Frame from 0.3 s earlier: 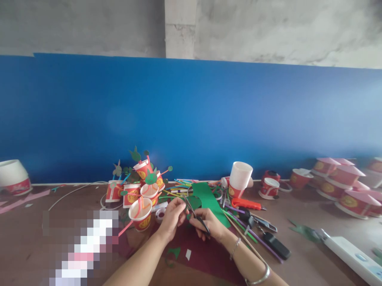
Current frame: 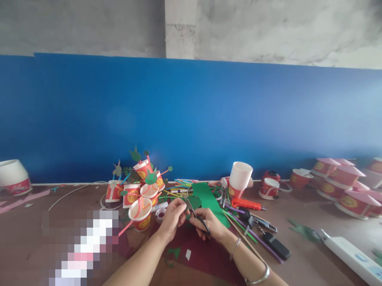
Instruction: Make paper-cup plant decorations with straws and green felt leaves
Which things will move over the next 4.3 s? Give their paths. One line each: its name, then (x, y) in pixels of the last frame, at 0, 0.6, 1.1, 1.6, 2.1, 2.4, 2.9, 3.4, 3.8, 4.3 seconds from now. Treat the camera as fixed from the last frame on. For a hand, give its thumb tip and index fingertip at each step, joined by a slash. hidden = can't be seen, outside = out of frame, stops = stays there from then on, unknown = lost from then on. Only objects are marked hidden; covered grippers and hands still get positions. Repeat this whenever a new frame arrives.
black-handled scissors: (196, 217) (197, 217) (198, 218) (205, 199) (202, 201) (207, 199) (208, 201) (198, 211) stops
rounded green felt leaf piece: hidden hidden hidden hidden hidden (197, 204) (198, 212) (182, 197) stops
left hand: (187, 203)/(184, 208) (186, 204)/(183, 208) (185, 204)/(182, 207) (195, 217)/(193, 223) (188, 216)/(191, 210) (188, 211)/(190, 201) (196, 216)/(193, 220) (185, 199)/(183, 210) (185, 200)/(184, 211) (187, 201)/(186, 215)
right hand: (189, 219)/(193, 225) (190, 220)/(194, 225) (190, 220)/(195, 226) (203, 206)/(202, 201) (202, 210)/(201, 201) (202, 204)/(203, 197) (200, 203)/(202, 195) (190, 213)/(190, 212) (188, 215)/(191, 219) (189, 214)/(192, 219)

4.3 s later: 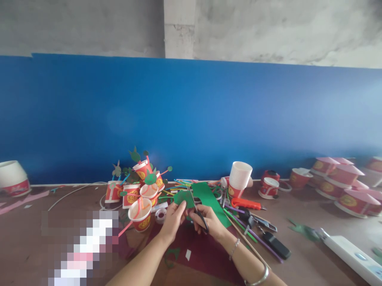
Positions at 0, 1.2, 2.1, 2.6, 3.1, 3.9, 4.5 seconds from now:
left hand: (187, 201)/(186, 215) (188, 204)/(184, 216) (184, 201)/(178, 213) (183, 200)/(179, 210) (184, 201)/(181, 209) (184, 200)/(180, 207) (194, 207)/(191, 210)

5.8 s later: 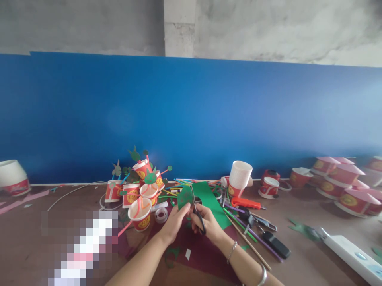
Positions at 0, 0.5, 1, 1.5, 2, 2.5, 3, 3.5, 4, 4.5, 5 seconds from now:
left hand: (189, 204)/(186, 213) (188, 204)/(186, 212) (185, 203)/(184, 212) (183, 202)/(181, 212) (182, 200)/(180, 211) (180, 198)/(178, 209) (184, 199)/(184, 207) (186, 202)/(185, 211) (185, 201)/(183, 211) (182, 199)/(179, 209) (180, 198)/(177, 208)

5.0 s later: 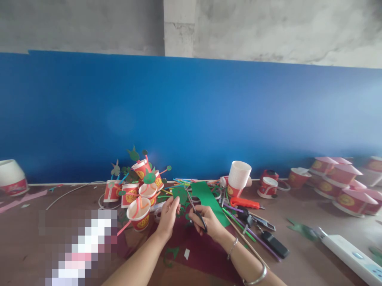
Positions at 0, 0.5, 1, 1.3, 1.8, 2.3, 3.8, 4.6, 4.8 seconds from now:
left hand: (179, 198)/(176, 208) (183, 198)/(183, 207) (186, 202)/(183, 211) (184, 201)/(182, 210) (183, 199)/(182, 210) (183, 200)/(181, 211) (180, 198)/(177, 209) (189, 204)/(188, 209) (188, 203)/(188, 207)

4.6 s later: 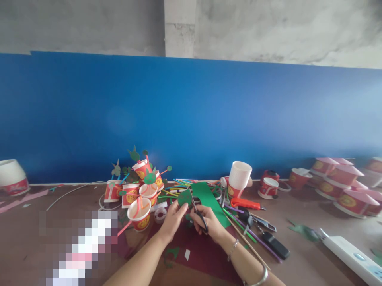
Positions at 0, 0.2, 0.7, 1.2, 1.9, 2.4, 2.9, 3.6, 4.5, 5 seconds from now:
rounded green felt leaf piece: (185, 198) (185, 198) (185, 198) (185, 198) (186, 200) (184, 199) (184, 200) (184, 200) (184, 202) (191, 206)
left hand: (189, 204)/(189, 209) (188, 203)/(188, 207) (186, 202)/(185, 211) (186, 202)/(185, 210) (186, 201)/(182, 210) (184, 200)/(180, 210) (182, 200)/(179, 209) (181, 199)/(177, 209) (182, 199)/(176, 209) (192, 208)/(192, 211)
right hand: (188, 214)/(192, 218) (188, 214)/(192, 218) (189, 214)/(191, 217) (188, 214)/(192, 218) (189, 214)/(191, 217) (189, 215)/(193, 219) (188, 215)/(191, 219) (189, 216)/(192, 220) (189, 215)/(193, 221) (195, 205)/(197, 210)

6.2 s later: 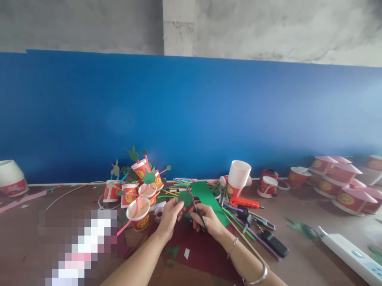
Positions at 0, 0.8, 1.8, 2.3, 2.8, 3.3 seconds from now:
black-handled scissors: (196, 209) (197, 209) (197, 210) (197, 210) (196, 210) (202, 203)
right hand: (189, 213)/(190, 215) (189, 214)/(193, 218) (189, 214)/(191, 218) (189, 215)/(193, 219) (190, 212)/(192, 216) (195, 204)/(200, 207)

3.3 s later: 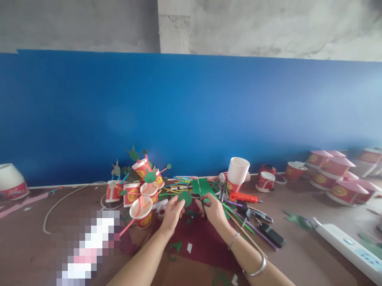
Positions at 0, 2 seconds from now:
rounded green felt leaf piece: (185, 199) (197, 233)
large green felt sheet: (207, 193) (215, 196)
left hand: (186, 200)/(184, 207) (210, 199)/(222, 191)

